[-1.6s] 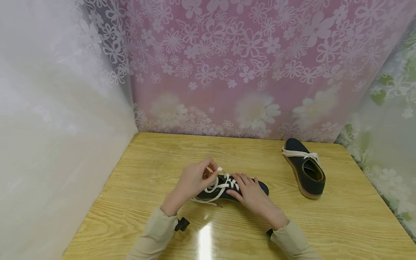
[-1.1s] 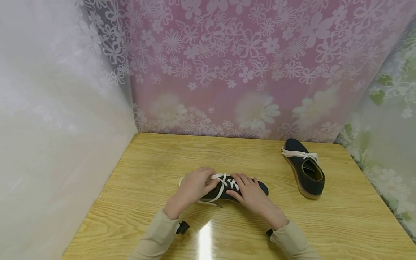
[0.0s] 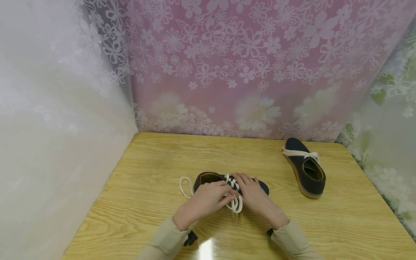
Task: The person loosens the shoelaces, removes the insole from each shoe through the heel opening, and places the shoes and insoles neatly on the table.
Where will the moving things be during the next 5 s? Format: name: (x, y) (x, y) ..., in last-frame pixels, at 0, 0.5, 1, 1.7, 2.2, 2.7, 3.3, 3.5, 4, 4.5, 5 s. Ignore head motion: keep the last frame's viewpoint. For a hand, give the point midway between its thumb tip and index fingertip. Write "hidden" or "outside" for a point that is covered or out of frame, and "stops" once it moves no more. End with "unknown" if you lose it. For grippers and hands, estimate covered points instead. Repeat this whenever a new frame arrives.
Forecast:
left hand: (239, 197) (229, 187) (227, 180) (220, 175) (223, 174) (227, 168) (218, 188) (222, 169) (228, 166) (226, 182) (229, 160)

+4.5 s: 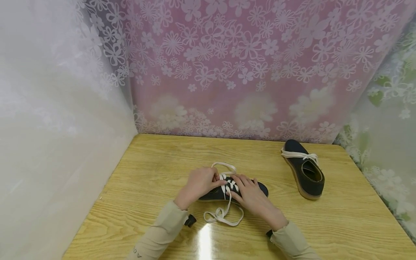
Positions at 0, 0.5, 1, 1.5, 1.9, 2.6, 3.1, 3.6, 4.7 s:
left hand: (226, 183) (229, 160) (223, 161) (221, 170) (222, 175) (229, 176) (225, 174) (223, 178) (220, 180)

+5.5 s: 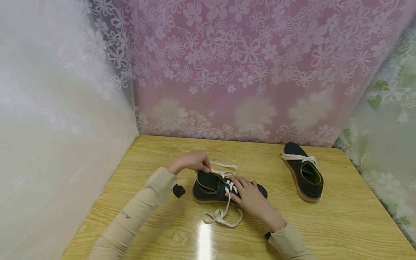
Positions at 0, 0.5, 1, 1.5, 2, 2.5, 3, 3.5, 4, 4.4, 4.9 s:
black insole: (208, 180) (208, 184) (205, 181) (205, 182) (206, 183) (203, 182) (204, 183) (202, 183) (200, 180) (198, 180) (194, 178)
left hand: (215, 172) (216, 181) (208, 173) (216, 179) (215, 185) (206, 183) (213, 184) (212, 187) (207, 184) (205, 184) (202, 182)

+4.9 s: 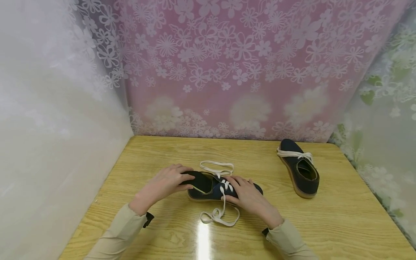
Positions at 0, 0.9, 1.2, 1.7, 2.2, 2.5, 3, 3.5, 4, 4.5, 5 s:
black insole: (190, 178) (179, 160) (172, 154) (162, 165) (167, 176) (166, 175) (168, 165) stops
left hand: (198, 182) (185, 164) (179, 157) (170, 167) (174, 174) (176, 183) (176, 173) (177, 170) (196, 160) (216, 165) (219, 173)
right hand: (227, 186) (227, 186) (226, 186) (227, 186) (226, 186) (226, 186) (226, 186) (227, 185) (220, 202) (222, 218) (230, 217)

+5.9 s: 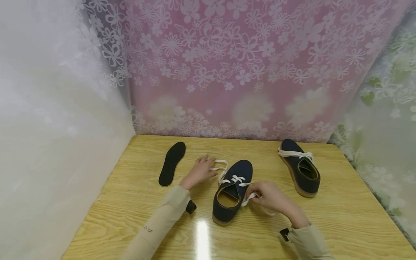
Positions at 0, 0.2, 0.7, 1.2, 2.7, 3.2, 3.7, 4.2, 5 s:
navy shoe with white laces: (232, 190) (232, 190) (232, 190) (232, 190) (249, 181) (261, 170) (264, 162) stops
left hand: (222, 165) (227, 167) (222, 176) (225, 178) (249, 184) (262, 173) (265, 165) (258, 156) (263, 155)
right hand: (252, 198) (253, 192) (254, 180) (256, 185) (264, 177) (277, 165) (279, 157) (283, 152) (302, 152)

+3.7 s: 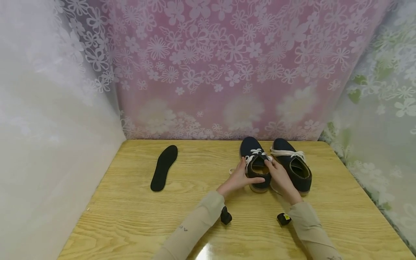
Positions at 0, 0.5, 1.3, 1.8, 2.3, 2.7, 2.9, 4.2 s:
navy shoe with white laces: (292, 165) (292, 165) (290, 166) (291, 166) (292, 170) (293, 175) (294, 178) (287, 193)
left hand: (257, 166) (250, 157) (254, 156) (287, 172) (301, 186) (300, 191) (297, 193) (275, 195)
right hand: (270, 157) (275, 152) (293, 151) (293, 153) (295, 159) (296, 164) (297, 167) (298, 177)

